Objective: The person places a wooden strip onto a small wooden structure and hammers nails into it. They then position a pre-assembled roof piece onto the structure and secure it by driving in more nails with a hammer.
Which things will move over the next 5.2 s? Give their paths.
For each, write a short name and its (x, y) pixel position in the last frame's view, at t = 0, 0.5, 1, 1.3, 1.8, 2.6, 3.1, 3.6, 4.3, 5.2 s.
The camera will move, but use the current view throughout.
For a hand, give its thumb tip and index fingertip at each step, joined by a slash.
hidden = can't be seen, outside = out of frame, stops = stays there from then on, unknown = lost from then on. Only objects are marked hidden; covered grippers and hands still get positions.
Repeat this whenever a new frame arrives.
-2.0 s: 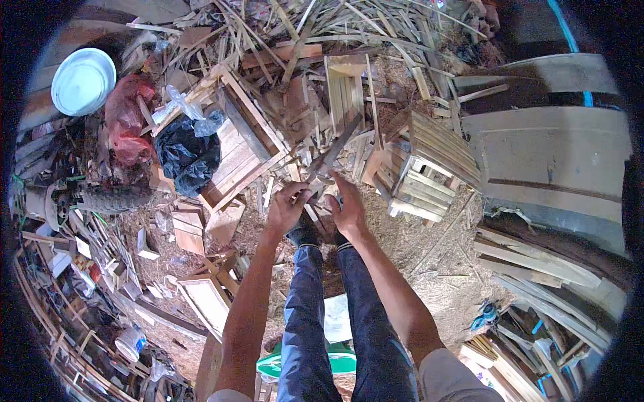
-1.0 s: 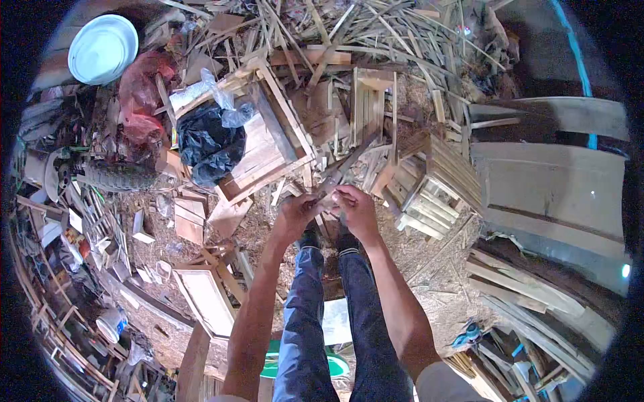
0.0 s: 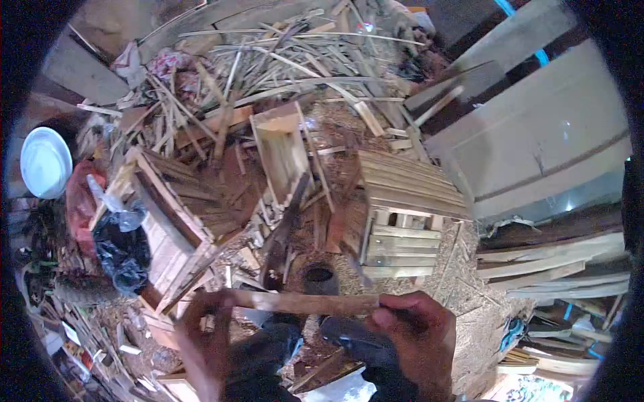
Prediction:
short wooden strip: (302, 303) (385, 311) (429, 250) (414, 230) (411, 222) stops
hand saw: (285, 229) (285, 229) (285, 229) (285, 229) (285, 229) (285, 229) (286, 219) (280, 167) (293, 181) (293, 181)
left hand: (230, 300)/(227, 299) (289, 315)/(279, 305) (393, 253)/(389, 243) (378, 228)/(373, 220) (368, 215)/(365, 210) (249, 256)/(243, 251) (271, 275)/(269, 261) (273, 213)/(266, 204) (295, 320)/(282, 312) (135, 220)/(139, 209)
right hand: (376, 315)/(381, 301) (447, 326)/(454, 296) (456, 263)/(467, 247) (436, 253)/(452, 231) (425, 249)/(449, 224) (359, 301)/(347, 297) (291, 277)/(291, 260) (308, 224)/(316, 201) (304, 281)/(299, 283) (178, 275)/(198, 269)

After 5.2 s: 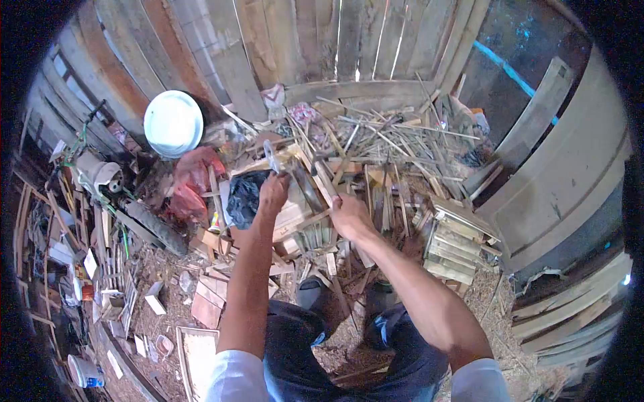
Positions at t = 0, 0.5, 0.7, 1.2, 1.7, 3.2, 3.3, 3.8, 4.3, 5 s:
wooden-handled hammer: (333, 199) (352, 203) (353, 200) (383, 180) (510, 252) (478, 271) (476, 269) (464, 271) (461, 265) (459, 260)
left hand: (287, 179)/(290, 177) (286, 176)/(286, 173) (282, 169)/(281, 164) (345, 147)/(343, 141) (473, 236)/(473, 227) (445, 230)/(445, 227) stops
right hand: (334, 193)/(337, 204) (350, 191)/(353, 201) (352, 189)/(354, 197) (365, 179)/(377, 176) (491, 255)/(501, 239) (473, 273)/(475, 270) (471, 274)/(473, 273) (459, 273)/(461, 273) stops

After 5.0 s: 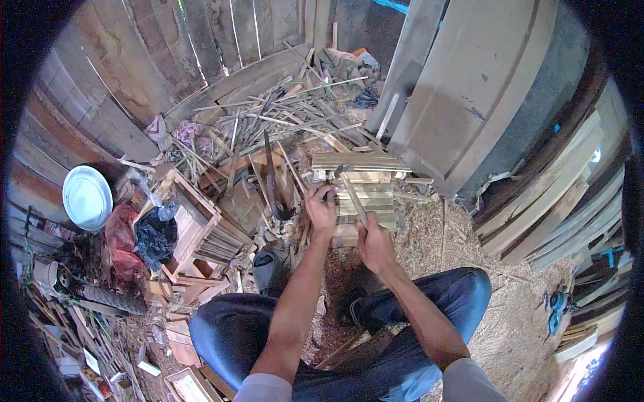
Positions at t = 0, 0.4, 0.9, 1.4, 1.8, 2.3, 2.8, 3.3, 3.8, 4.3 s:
short wooden strip: (360, 195) (360, 195) (362, 195) (362, 195) (363, 195) (363, 195) (363, 195) (363, 195) (359, 195) (322, 176)
wooden-handled hammer: (360, 212) (359, 211) (358, 215) (361, 210) (356, 216) (358, 210) (357, 216) (358, 213) (366, 201) (389, 191)
left hand: (334, 188)/(333, 186) (333, 190)/(332, 187) (333, 188)/(332, 185) (333, 189)/(332, 188) (332, 192)/(332, 188) (332, 191)/(331, 186) (331, 190)/(332, 186) (331, 190)/(332, 188) (332, 187)/(331, 183) (312, 167)/(311, 162)
right hand: (361, 224)/(368, 222) (360, 223)/(367, 220) (362, 226)/(368, 223) (359, 224)/(365, 222) (360, 228)/(366, 222) (358, 224)/(365, 220) (360, 225)/(365, 221) (359, 226)/(366, 218) (365, 216)/(371, 209) (385, 201)/(392, 199)

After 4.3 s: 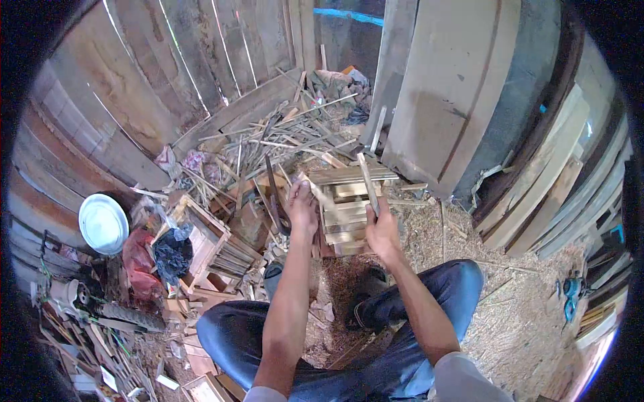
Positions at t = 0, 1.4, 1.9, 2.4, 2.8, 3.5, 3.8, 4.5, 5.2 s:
short wooden strip: (316, 191) (362, 203) (363, 204) (360, 201) (361, 201) (356, 201) stops
wooden-handled hammer: (372, 197) (409, 233) (401, 223) (408, 221) (409, 220) (397, 214) (394, 218) stops
left hand: (305, 183)/(304, 179) (365, 200)/(365, 197) (361, 207)/(364, 200) (359, 199)/(360, 195) (358, 201)/(360, 196) (364, 208)/(359, 192) stops
right hand: (370, 207)/(377, 205) (406, 243)/(411, 240) (398, 233)/(403, 231) (406, 231)/(411, 227) (407, 231)/(412, 227) (395, 227)/(400, 225) (393, 229)/(399, 228) (393, 232)/(398, 235) (392, 231)/(398, 234)

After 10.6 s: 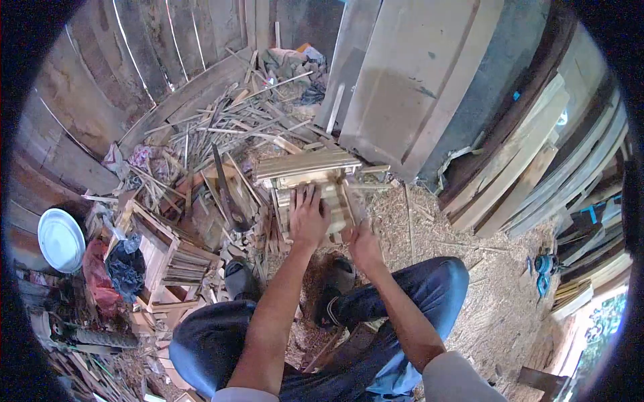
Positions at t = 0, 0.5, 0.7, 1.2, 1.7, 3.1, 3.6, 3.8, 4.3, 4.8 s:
wooden-handled hammer: (356, 216) (364, 207) (352, 221) (364, 203) (352, 220) (364, 244) (256, 238) (224, 226) (205, 221) (227, 218)
left hand: (325, 201)/(319, 184) (323, 201)/(318, 183) (324, 199)/(319, 182) (325, 200)/(319, 184) (327, 202)/(318, 183) (315, 210)/(312, 188) (179, 253)/(176, 249) (141, 254)/(141, 251) (130, 227)/(128, 225) (126, 229)/(127, 232)
right hand: (356, 224)/(363, 223) (361, 222)/(367, 220) (353, 229)/(361, 224) (362, 222)/(367, 219) (355, 231)/(364, 228) (362, 215)/(361, 229) (246, 239)/(257, 240) (213, 231)/(222, 221) (203, 231)/(218, 225) (225, 228)/(238, 221)

